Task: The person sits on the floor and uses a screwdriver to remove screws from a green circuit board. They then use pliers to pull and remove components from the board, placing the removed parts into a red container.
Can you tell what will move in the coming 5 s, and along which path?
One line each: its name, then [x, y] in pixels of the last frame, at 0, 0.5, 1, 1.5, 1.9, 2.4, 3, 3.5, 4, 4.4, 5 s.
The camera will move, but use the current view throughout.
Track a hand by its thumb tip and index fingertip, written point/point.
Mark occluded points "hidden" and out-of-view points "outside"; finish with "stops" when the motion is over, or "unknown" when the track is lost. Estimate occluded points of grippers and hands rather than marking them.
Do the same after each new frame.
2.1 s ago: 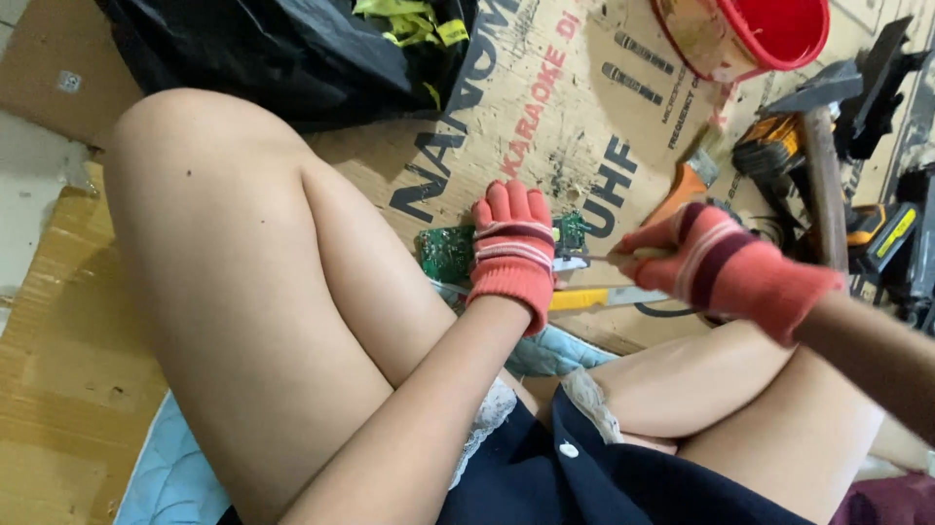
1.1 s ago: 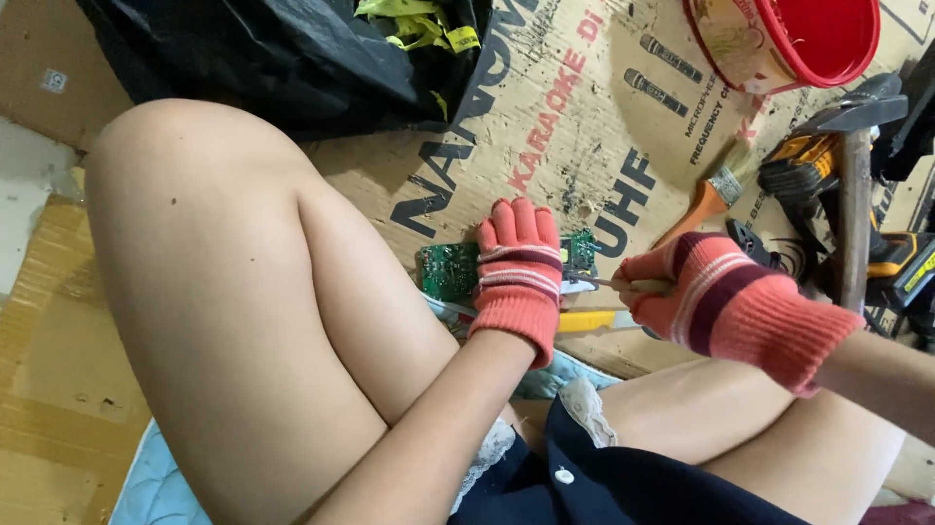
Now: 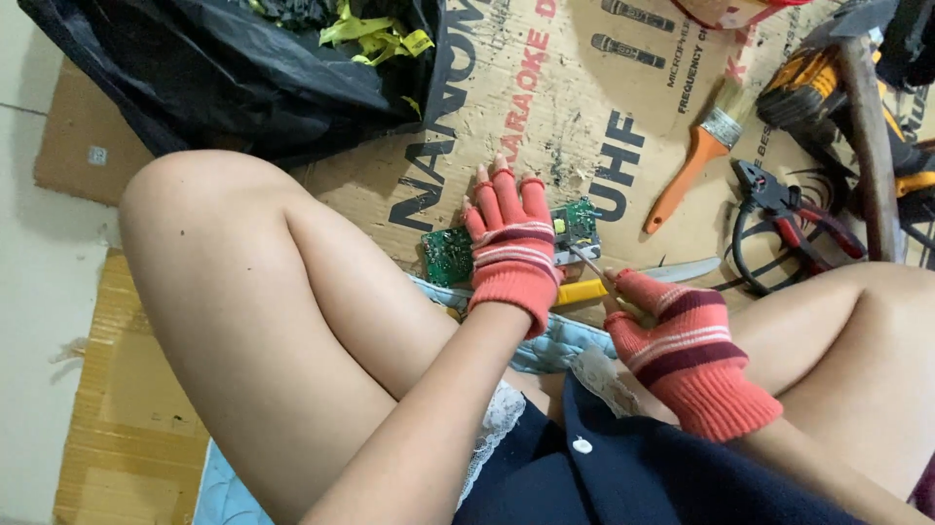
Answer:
green circuit board: [511, 244] [503, 235] [502, 234] [506, 232] [507, 230] [509, 226] [506, 226] [509, 219] [510, 221] [501, 222] [500, 222]
small screwdriver: [609, 280] [606, 287] [611, 277] [616, 285] [577, 286] [570, 274] [594, 281] [636, 264] [650, 245] [595, 239] [657, 234]
left hand: [554, 283]/[524, 179] [550, 270]/[518, 173] [545, 270]/[518, 178] [533, 254]/[511, 184] [538, 250]/[513, 182] [535, 246]/[518, 178] [538, 248]/[521, 176] [536, 247]/[522, 179] [560, 261]/[540, 162] [543, 265]/[527, 178] [543, 259]/[526, 177]
right hand: [602, 318]/[598, 277] [596, 310]/[600, 276] [612, 296]/[612, 269] [627, 306]/[611, 276] [570, 319]/[579, 286] [568, 289]/[574, 269] [596, 298]/[592, 274] [642, 274]/[636, 255] [659, 271]/[629, 237] [592, 261]/[588, 247] [675, 257]/[653, 236]

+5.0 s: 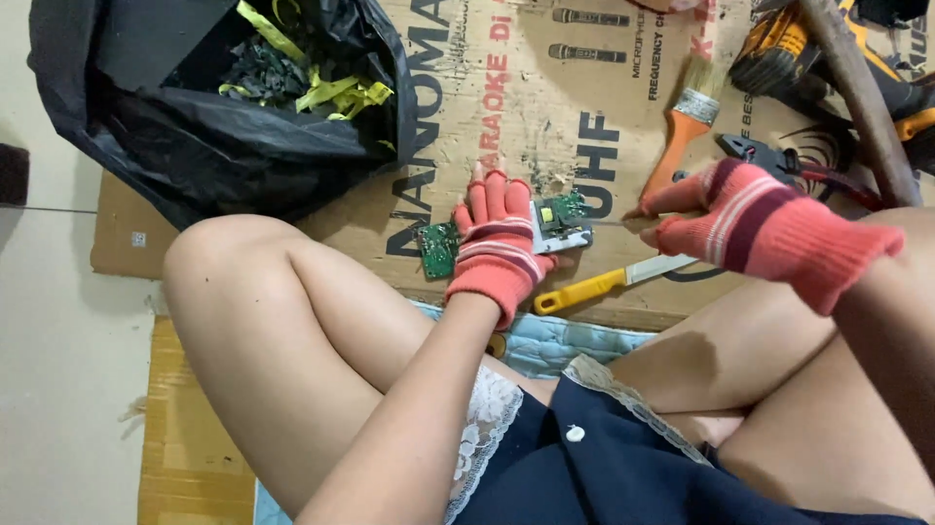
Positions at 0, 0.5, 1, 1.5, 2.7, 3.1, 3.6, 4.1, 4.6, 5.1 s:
green circuit board: [504, 236] [506, 237] [499, 227] [492, 221] [491, 219] [490, 222] [489, 222] [492, 225] [497, 232] [489, 227]
small screwdriver: [640, 222] [640, 204] [643, 233] [629, 230] [622, 240] [619, 245] [614, 242] [611, 245] [588, 237] [622, 246]
left hand: [554, 263]/[519, 190] [559, 261]/[519, 191] [588, 239]/[539, 171] [587, 230]/[537, 181] [582, 228]/[532, 189] [579, 228]/[531, 191] [578, 232]/[535, 190] [569, 234]/[542, 187] [563, 237]/[540, 189] [581, 228]/[533, 183]
right hand: [659, 241]/[640, 224] [661, 217]/[644, 205] [654, 233]/[646, 233] [643, 234]/[628, 233] [641, 259]/[620, 243] [636, 266]/[619, 245] [629, 255]/[617, 242] [615, 265]/[595, 242] [576, 281]/[584, 244] [635, 262]/[623, 252]

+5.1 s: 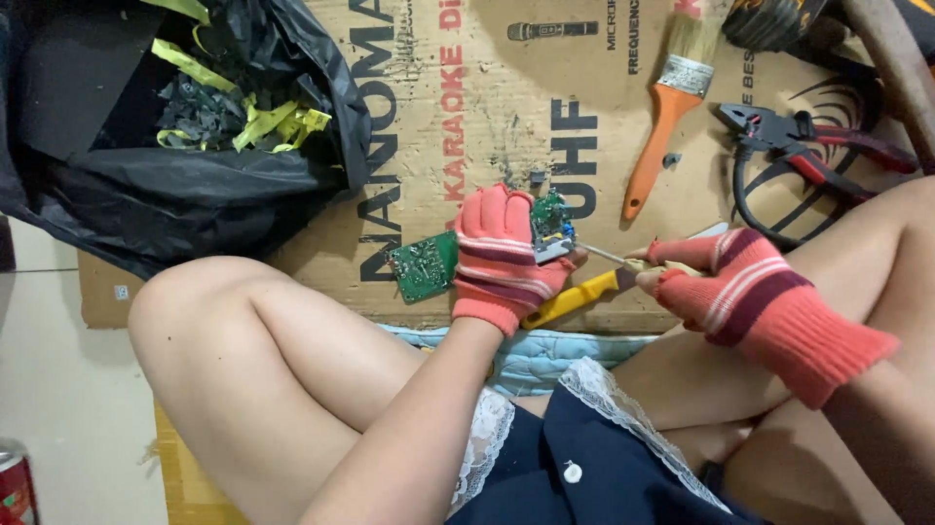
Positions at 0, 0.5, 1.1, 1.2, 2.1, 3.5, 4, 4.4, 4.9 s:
green circuit board: [482, 252] [479, 252] [487, 256] [492, 254] [492, 265] [507, 257] [489, 259] stops
small screwdriver: [637, 265] [619, 226] [607, 259] [600, 262] [569, 263] [586, 263] [551, 280] [556, 274] [561, 276]
left hand: [588, 248]/[529, 200] [585, 252]/[529, 203] [553, 272]/[487, 205] [546, 273]/[479, 214] [529, 258]/[500, 209] [565, 261]/[517, 192] [513, 205]/[481, 180] stops
right hand: [652, 287]/[639, 271] [631, 251]/[609, 232] [619, 283]/[608, 266] [613, 288]/[601, 268] [574, 295]/[573, 254] [571, 295]/[585, 268] [560, 321]/[564, 297] [558, 295]/[562, 313] [551, 298]/[561, 331]

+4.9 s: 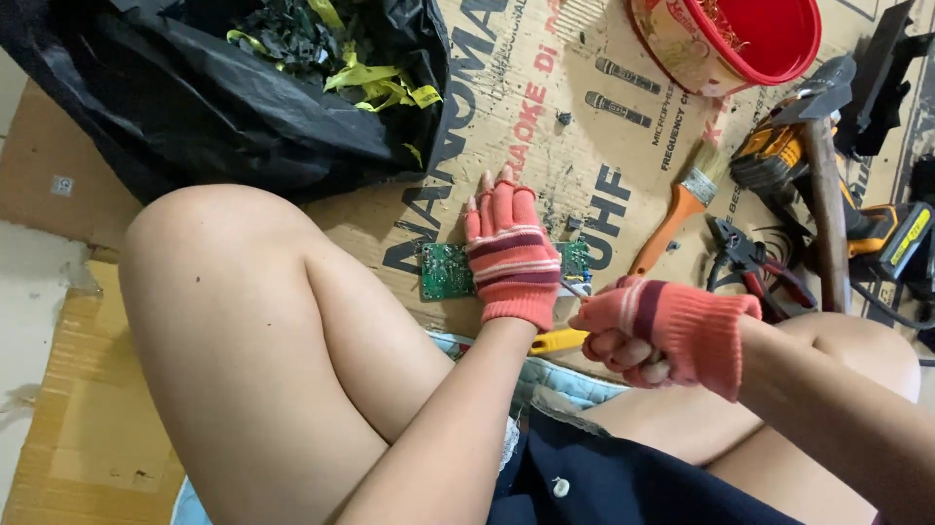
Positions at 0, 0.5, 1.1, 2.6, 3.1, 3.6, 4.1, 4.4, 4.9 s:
green circuit board: [504, 271] [505, 269] [504, 272] [504, 270] [498, 271] [496, 272] [494, 271] [497, 276] [534, 255]
small screwdriver: [589, 300] [582, 317] [590, 321] [606, 267] [596, 263] [594, 253] [594, 247] [590, 246] [637, 293]
left hand: [542, 226]/[529, 197] [531, 216]/[519, 169] [514, 221]/[500, 181] [526, 221]/[520, 173] [522, 206]/[520, 172] [518, 203]/[514, 174] [516, 209]/[515, 175] [518, 221]/[523, 185] [521, 215]/[497, 192]
right hand: [575, 317]/[577, 348] [571, 350]/[566, 353] [581, 351]/[590, 329] [640, 281]/[625, 274] [630, 269]/[615, 274] [628, 264]/[596, 262] [612, 257]/[584, 240] [604, 258]/[597, 251] [648, 327]/[637, 289]

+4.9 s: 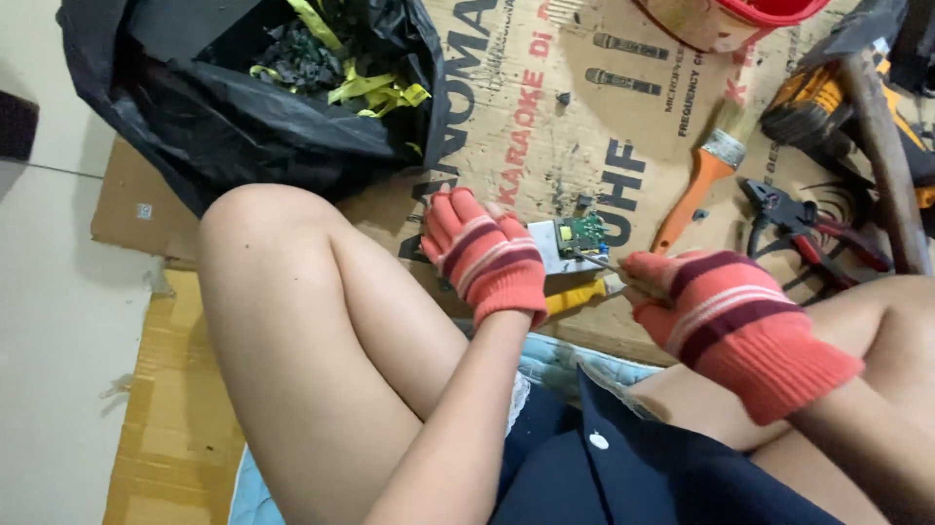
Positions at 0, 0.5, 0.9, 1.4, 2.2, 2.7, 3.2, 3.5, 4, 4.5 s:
green circuit board: [519, 251] [506, 261] [502, 264] [505, 265] [503, 251] [516, 250] [502, 251] stops
small screwdriver: [630, 279] [594, 264] [610, 264] [620, 254] [635, 239] [602, 249] [577, 240] [566, 234] hidden hidden
left hand: [502, 214]/[474, 196] [506, 203]/[467, 194] [523, 221]/[482, 197] [518, 222]/[482, 198] [518, 217]/[488, 189] [535, 213]/[506, 186] [524, 212]/[496, 188] [520, 218]/[494, 193] [521, 217]/[495, 190] [522, 212]/[495, 183]
right hand: [643, 313]/[630, 275] [586, 278]/[594, 270] [649, 210]/[633, 253] [513, 272]/[509, 233] [712, 199]/[697, 256] [673, 226]/[617, 247] [636, 166]/[599, 210] [601, 138]/[588, 196] [558, 142]/[544, 175] [553, 135]/[536, 169]

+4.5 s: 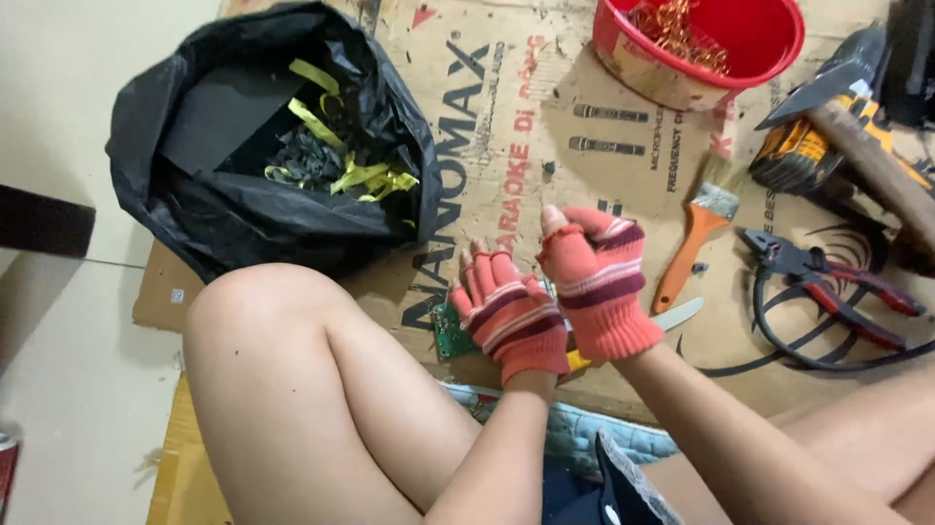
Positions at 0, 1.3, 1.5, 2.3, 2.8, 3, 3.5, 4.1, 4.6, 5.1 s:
small screwdriver: hidden [551, 285] [549, 286] [550, 286] [599, 323] [608, 314] hidden hidden hidden hidden
left hand: [536, 277]/[505, 250] [530, 277]/[501, 248] [527, 277]/[500, 250] [532, 285]/[505, 251] [539, 276]/[513, 244] [543, 275]/[519, 242] [538, 273]/[507, 238] [536, 269]/[515, 240] [530, 265]/[514, 240] [515, 253]/[485, 230]
right hand: [549, 205]/[536, 239] [526, 191]/[517, 210] [524, 193]/[517, 208] [545, 188]/[539, 186] [673, 284]/[636, 319] [663, 252]/[633, 306] [577, 181]/[565, 226] [559, 169]/[542, 180] [580, 173]/[563, 186] [582, 166]/[561, 182]

